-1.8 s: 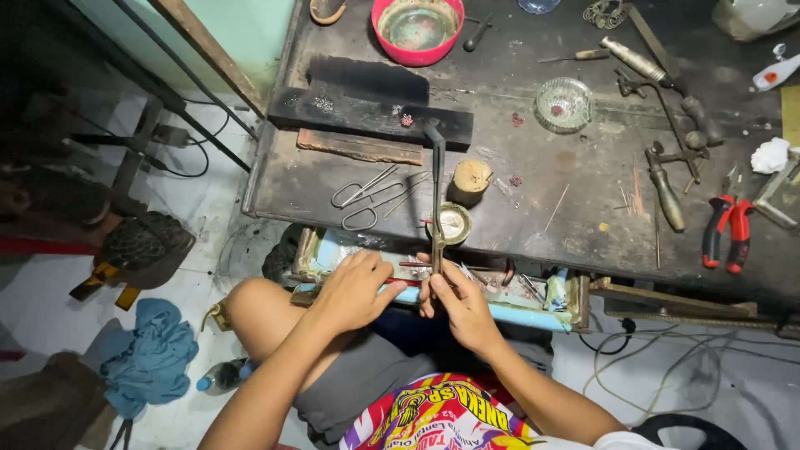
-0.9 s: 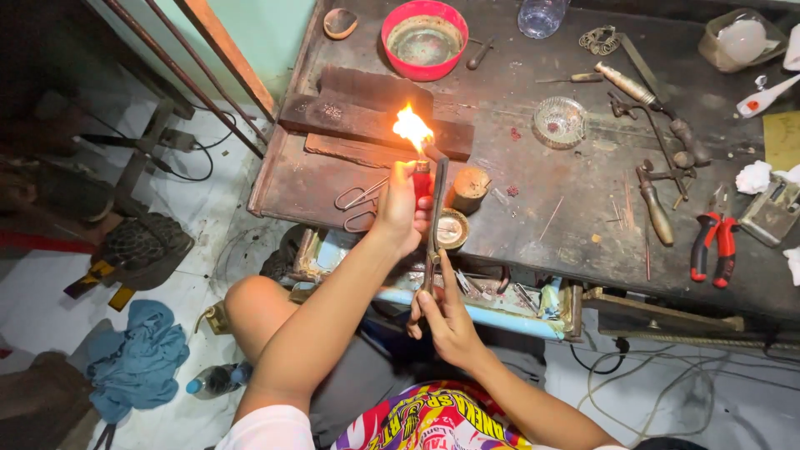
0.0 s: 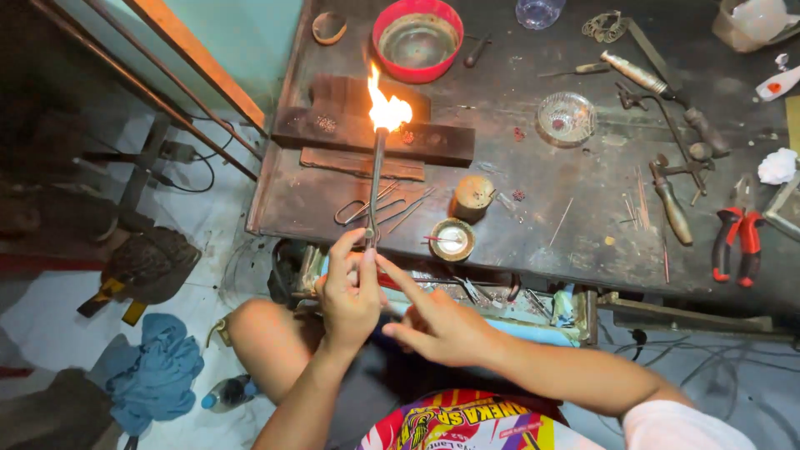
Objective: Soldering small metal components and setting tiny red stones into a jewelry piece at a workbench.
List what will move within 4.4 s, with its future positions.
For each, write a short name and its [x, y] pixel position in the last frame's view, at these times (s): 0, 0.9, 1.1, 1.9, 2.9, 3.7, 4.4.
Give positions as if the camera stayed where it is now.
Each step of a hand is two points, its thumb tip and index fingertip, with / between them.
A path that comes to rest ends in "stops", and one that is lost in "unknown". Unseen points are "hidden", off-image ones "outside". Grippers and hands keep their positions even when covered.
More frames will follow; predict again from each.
metal soldering torch: [374, 200] [379, 206] [364, 202] [382, 202] [360, 202] [361, 204] [357, 199]
left hand: [370, 253]/[365, 230] [375, 259]/[369, 232] [359, 257]/[355, 228] [372, 254]/[372, 225] [352, 258]/[345, 228] stops
right hand: [386, 331]/[378, 261] [399, 325]/[384, 293] [399, 323]/[384, 293] [401, 330]/[381, 272] stops

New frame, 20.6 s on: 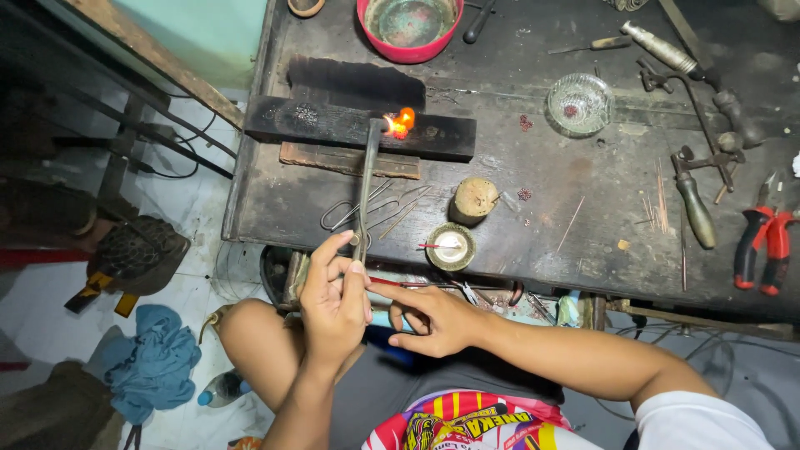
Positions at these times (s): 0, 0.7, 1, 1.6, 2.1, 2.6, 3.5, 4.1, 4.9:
metal soldering torch: [364, 200] [372, 196] [372, 198] [365, 194] [363, 193] outside [214, 101] [243, 115] hidden
left hand: [353, 266]/[352, 234] [364, 261]/[363, 227] [364, 263]/[363, 230] [356, 257]/[354, 226] [351, 252]/[351, 223] [14, 257]/[45, 269] [200, 145]/[217, 105] [217, 157]/[226, 152] [203, 160]/[206, 204]
right hand: [392, 339]/[368, 285] [391, 350]/[367, 304] [388, 352]/[368, 311] [389, 347]/[368, 308] [389, 346]/[367, 311] [389, 346]/[367, 314] [394, 358]/[367, 330] [399, 358]/[379, 336] unknown

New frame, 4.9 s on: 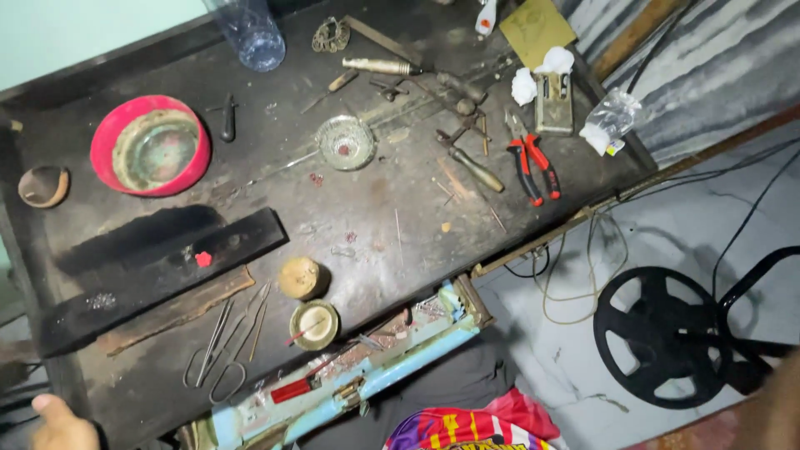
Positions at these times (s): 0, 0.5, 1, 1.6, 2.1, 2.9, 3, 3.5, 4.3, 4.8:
metal tweezers: [215, 337] [215, 337] [215, 337] [215, 337] [167, 301] [171, 294] [173, 294] [177, 293] [164, 297] [177, 294]
light blue tool drawer: [344, 371] [344, 371] [344, 371] [346, 368] [368, 399] [329, 424] stops
left hand: [36, 395]/[75, 429] [43, 385]/[77, 412] [42, 385]/[82, 403] [183, 358]/[178, 355] [161, 329]/[168, 325] [168, 309]/[169, 309] [169, 307]/[170, 307] [173, 306]/[174, 306] [158, 317]/[161, 313] [169, 311]/[171, 309]

